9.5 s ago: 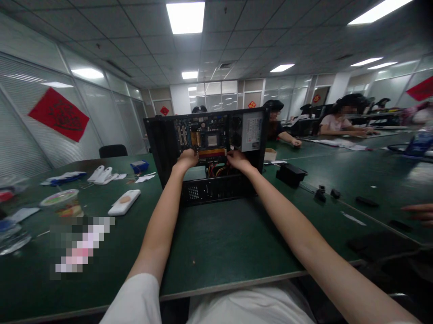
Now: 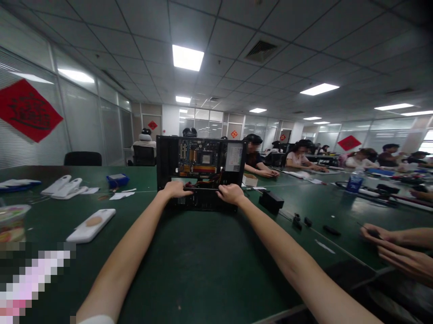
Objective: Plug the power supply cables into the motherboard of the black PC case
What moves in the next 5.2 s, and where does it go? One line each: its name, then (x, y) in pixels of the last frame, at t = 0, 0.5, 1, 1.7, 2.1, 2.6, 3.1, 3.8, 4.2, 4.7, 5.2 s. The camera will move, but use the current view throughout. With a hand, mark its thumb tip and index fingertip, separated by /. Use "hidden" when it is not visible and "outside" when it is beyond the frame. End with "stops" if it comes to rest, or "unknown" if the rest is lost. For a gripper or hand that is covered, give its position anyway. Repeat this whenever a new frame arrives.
black PC case: (201, 173) (200, 175) (200, 181) stops
multicolored power supply cable bundle: (205, 183) (205, 183) (205, 183) (204, 194) (217, 190) (211, 178) (215, 184) (211, 184) (209, 187) (205, 182) (205, 184)
left hand: (194, 191)/(183, 192) (185, 201)/(185, 195) (192, 216)/(185, 206) (191, 197)/(193, 197) (209, 189)/(205, 189) (205, 188)/(209, 177) (203, 183)/(212, 167) (200, 183)/(211, 165) (199, 184)/(206, 170) (197, 185)/(204, 171) (199, 188)/(205, 175)
right hand: (217, 191)/(221, 190) (216, 194)/(223, 193) (222, 200)/(228, 201) (222, 202)/(229, 202) (216, 186)/(214, 181) (207, 182)/(204, 171) (205, 176)/(210, 184) (203, 175)/(204, 184) (198, 178)/(200, 185) (197, 183)/(195, 183) (197, 185)/(197, 186)

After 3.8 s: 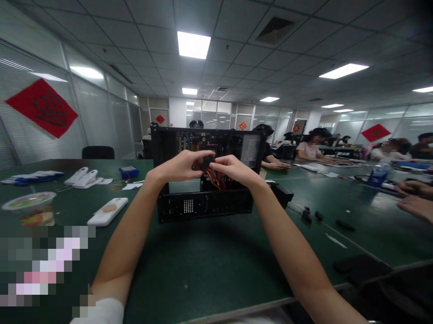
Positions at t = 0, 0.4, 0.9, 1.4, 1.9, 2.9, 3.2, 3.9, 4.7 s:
multicolored power supply cable bundle: (214, 175) (212, 177) (209, 173) (209, 175) (211, 173) (214, 174) (216, 178) (215, 184) (214, 183)
left hand: (204, 173)/(215, 156) (204, 175)/(210, 161) (202, 176)/(209, 163) (204, 179)/(210, 166) (206, 176)/(212, 159) (207, 168)/(206, 165) (209, 170)/(212, 167) (206, 177)/(208, 177) (205, 176)/(206, 176)
right hand: (208, 166)/(209, 175) (202, 169)/(205, 176) (202, 174)/(200, 174) (202, 176)/(202, 177) (205, 174)/(204, 174) (217, 167)/(212, 157) (218, 171)/(214, 165) (222, 181)/(221, 179) (220, 183)/(220, 181)

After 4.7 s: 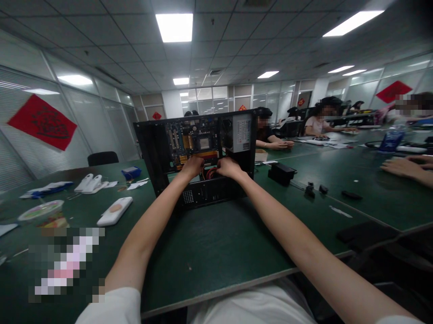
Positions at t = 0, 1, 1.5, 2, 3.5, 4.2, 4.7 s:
left hand: (202, 167)/(203, 166) (202, 167)/(200, 165) (201, 166)/(200, 165) (201, 166)/(200, 165) (208, 172)/(202, 176) (203, 167)/(203, 168) (203, 167)/(203, 167)
right hand: (217, 171)/(218, 169) (217, 171)/(218, 169) (216, 171)/(217, 169) (216, 169)/(216, 167) (211, 167)/(208, 162) (210, 166)/(208, 164) (214, 167)/(210, 166)

